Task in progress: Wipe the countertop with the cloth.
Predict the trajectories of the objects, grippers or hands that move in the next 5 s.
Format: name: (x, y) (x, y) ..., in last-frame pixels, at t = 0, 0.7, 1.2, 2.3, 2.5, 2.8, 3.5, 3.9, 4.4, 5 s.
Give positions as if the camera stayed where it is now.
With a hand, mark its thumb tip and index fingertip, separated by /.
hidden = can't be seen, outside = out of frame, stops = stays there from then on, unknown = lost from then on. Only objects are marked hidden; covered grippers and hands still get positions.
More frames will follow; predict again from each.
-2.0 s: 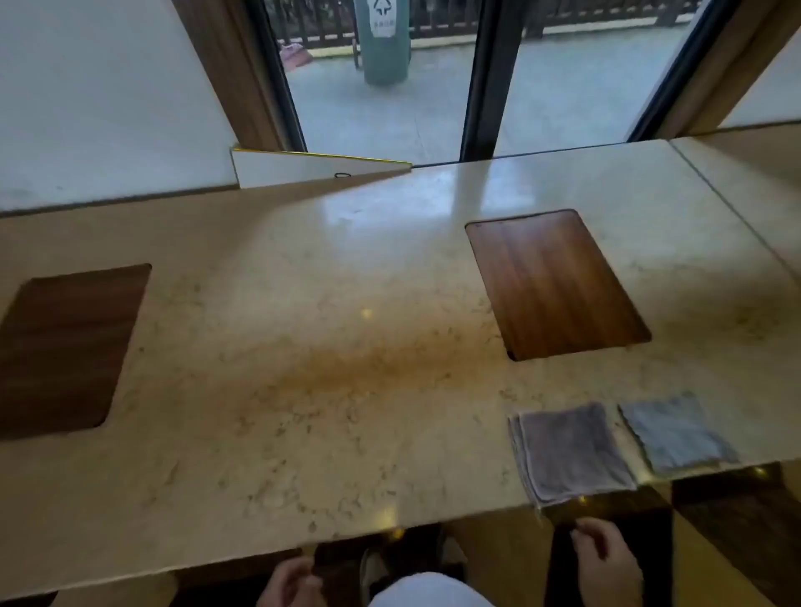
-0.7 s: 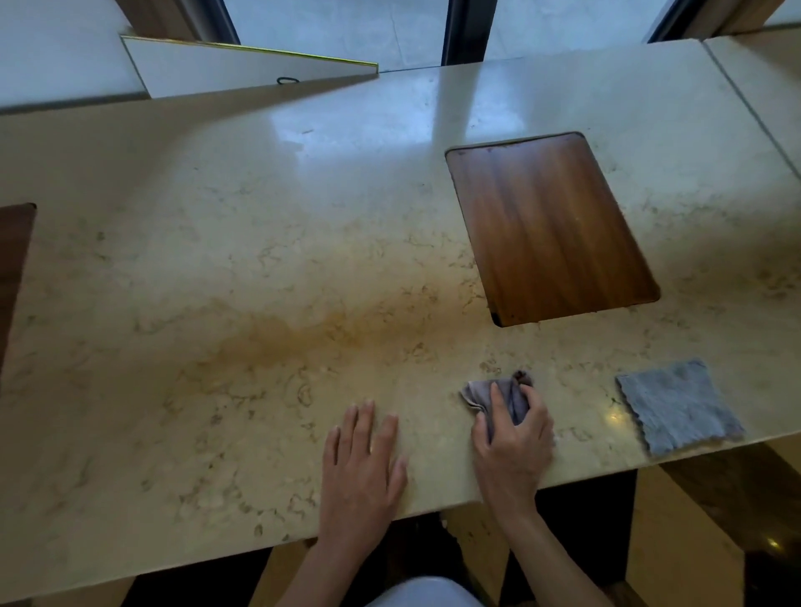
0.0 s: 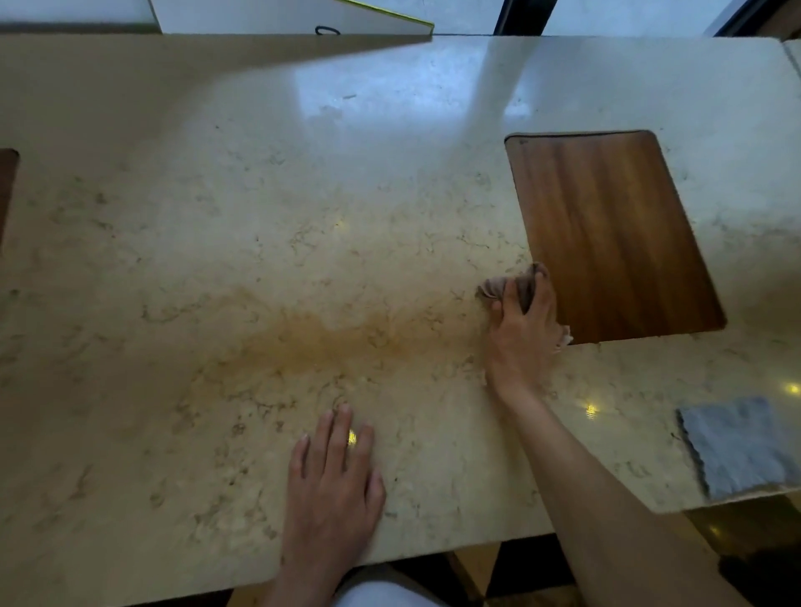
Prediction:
purple-gray cloth: (519, 294) (386, 389) (376, 323) (360, 460) (187, 442) (340, 389) (108, 427) (112, 330) (315, 296) (257, 291)
left hand: (370, 473)/(359, 428) (349, 465)/(341, 431) (159, 458)/(132, 427) (77, 384)/(58, 357) (74, 346)/(72, 312) (71, 345)/(72, 314) (47, 302)/(43, 269) (48, 300)/(43, 269) (78, 422)/(87, 378) (30, 492)/(39, 464)
right hand: (494, 304)/(512, 273) (385, 408)/(375, 371) (365, 337)/(364, 302) (339, 490)/(368, 456) (175, 471)/(187, 432) (340, 400)/(371, 372) (125, 445)/(100, 421) (80, 355)/(99, 309) (310, 309)/(322, 275) (255, 311)/(260, 274)

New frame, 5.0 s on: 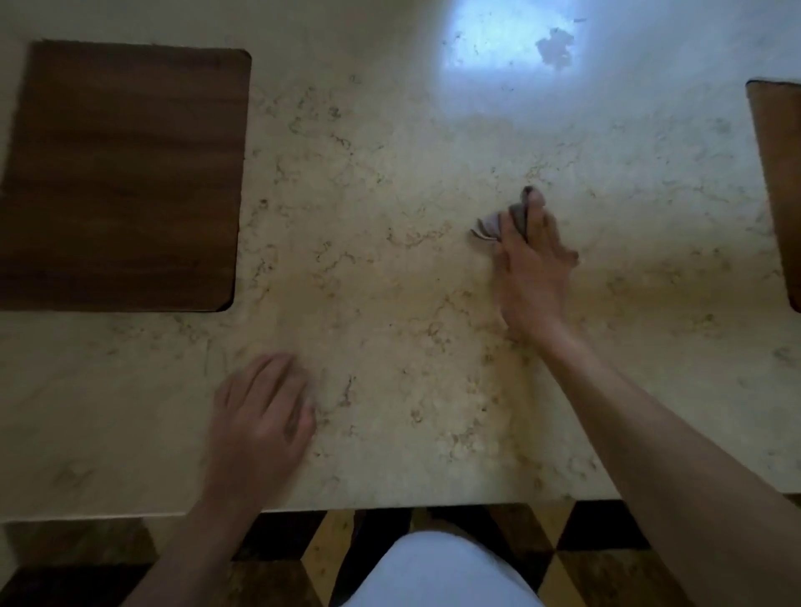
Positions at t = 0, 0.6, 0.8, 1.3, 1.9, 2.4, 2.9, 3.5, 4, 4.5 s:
purple-gray cloth: (514, 223) (536, 294) (378, 408) (408, 407) (334, 248) (425, 169) (325, 377) (412, 396) (474, 460) (513, 350)
left hand: (303, 395)/(295, 372) (292, 419)/(286, 385) (291, 419)/(286, 385) (277, 421)/(281, 390) (214, 389)/(215, 337) (214, 389)/(216, 338) (247, 397)/(235, 350) (304, 400)/(282, 352) (372, 392)/(357, 342) (441, 389)/(419, 343)
right hand: (498, 244)/(502, 207) (512, 306)/(522, 267) (382, 445)/(364, 402) (381, 434)/(402, 388) (315, 271)/(322, 239) (417, 188)/(421, 155) (356, 382)/(318, 375) (429, 413)/(400, 392) (493, 481)/(460, 462) (529, 393)/(507, 349)

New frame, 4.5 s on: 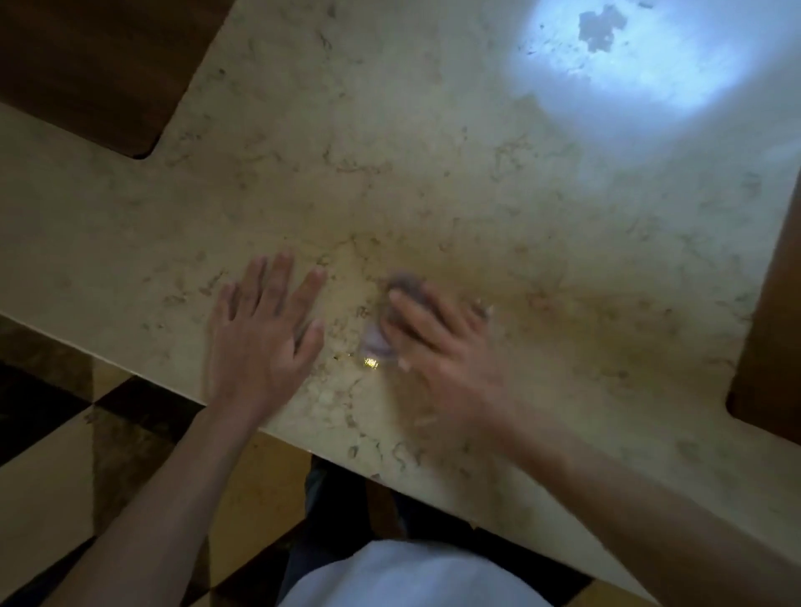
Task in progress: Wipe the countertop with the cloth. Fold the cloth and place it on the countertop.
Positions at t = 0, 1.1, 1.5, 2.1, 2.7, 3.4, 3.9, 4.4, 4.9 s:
purple-gray cloth: (398, 315) (625, 292) (670, 294) (673, 469) (652, 423) (515, 490) (534, 497) (634, 560) (717, 570)
left hand: (313, 323)/(309, 269) (497, 387)/(501, 332) (496, 381)/(503, 331) (500, 382)/(503, 331) (500, 385)/(507, 332) (504, 466)/(492, 430) (565, 494)/(537, 491) (605, 504)/(594, 491) (728, 537)/(753, 524)
right hand: (400, 367)/(385, 308) (618, 330)/(624, 279) (692, 318)/(678, 274) (673, 518)/(694, 468) (635, 462)/(677, 422) (578, 490)/(592, 461) (583, 478)/(568, 449) (756, 579)/(744, 595) outside

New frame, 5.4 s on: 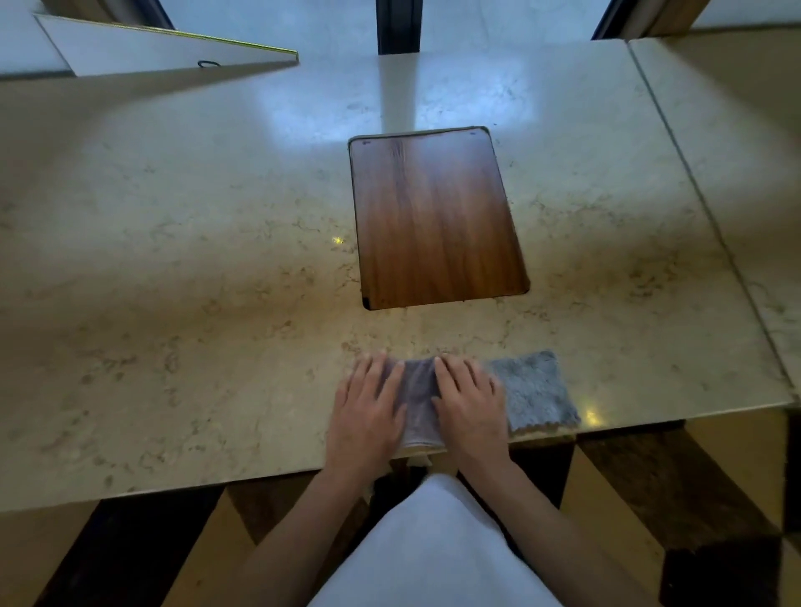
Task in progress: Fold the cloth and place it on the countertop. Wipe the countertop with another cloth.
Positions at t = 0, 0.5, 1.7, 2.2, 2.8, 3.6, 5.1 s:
light blue cloth with scalloped edge: (533, 392) (506, 395) (379, 389) (277, 421) (278, 410) (199, 453) outside
left hand: (403, 403)/(392, 364) (420, 413)/(408, 376) (319, 375)/(319, 381) (234, 399)/(224, 402) (175, 411)/(174, 402) (30, 408)/(23, 378) outside
right hand: (435, 408)/(443, 366) (540, 374)/(541, 347) (411, 346)/(408, 349) (309, 387)/(308, 394) (229, 424)/(244, 379) (152, 473)/(161, 431) outside

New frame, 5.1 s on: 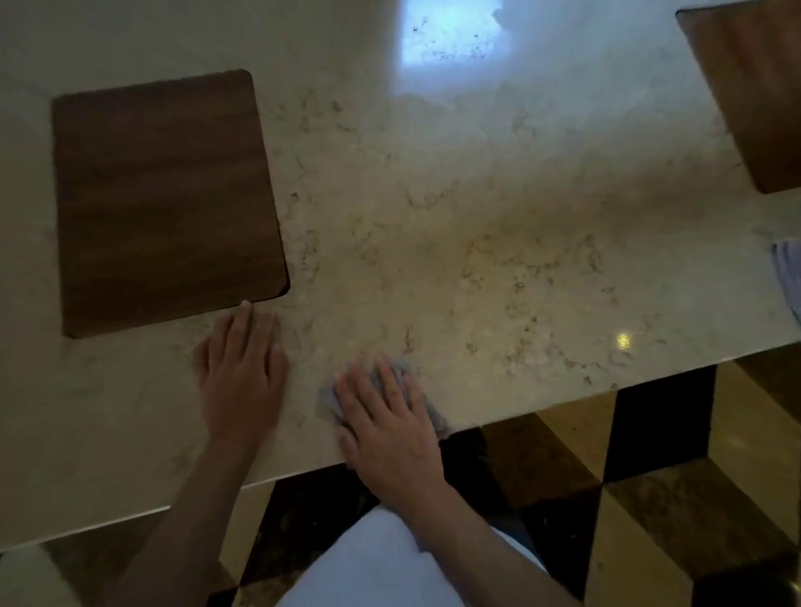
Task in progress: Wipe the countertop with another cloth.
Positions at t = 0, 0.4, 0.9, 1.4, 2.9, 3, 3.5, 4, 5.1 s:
light blue cloth with scalloped edge: (378, 400) (459, 294) (349, 262) (396, 281) (571, 337) (559, 219) (573, 202) (650, 218) (637, 133)
left hand: (271, 345)/(258, 315) (270, 346)/(258, 316) (263, 347)/(259, 318) (315, 336)/(299, 325) (473, 289)/(442, 258) (470, 287)/(441, 254) (472, 285)/(440, 256) (569, 247)/(554, 226) (558, 245)/(534, 231)
right hand: (341, 424)/(342, 377) (426, 288)/(440, 253) (330, 277)/(307, 253) (395, 307)/(357, 299) (591, 374)/(554, 375) (557, 236)/(523, 230) (575, 228)/(537, 214) (653, 236)/(620, 222) (635, 143)/(616, 117)

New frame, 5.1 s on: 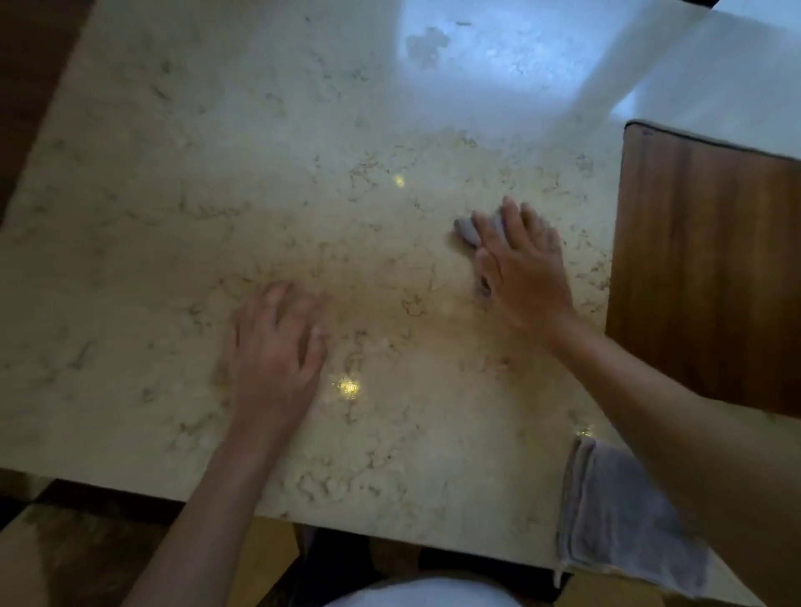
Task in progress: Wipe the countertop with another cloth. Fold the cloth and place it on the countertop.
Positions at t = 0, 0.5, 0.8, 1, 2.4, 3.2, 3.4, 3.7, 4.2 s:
light blue cloth with scalloped edge: (491, 240) (448, 264) (105, 229) (167, 411) (394, 473) (626, 567) outside (792, 599) (786, 556)
left hand: (309, 327)/(300, 299) (67, 348)/(41, 315) outside (68, 343)/(49, 293) (384, 437)/(370, 441) (573, 528)/(573, 514) (699, 588)/(690, 568) (753, 571)/(745, 580) (752, 510)/(739, 489)
right hand: (480, 251)/(478, 212) (416, 277)/(443, 249) (83, 252)/(72, 217) (141, 447)/(131, 403) (412, 436)/(443, 395) (720, 572)/(689, 563) outside outside outside

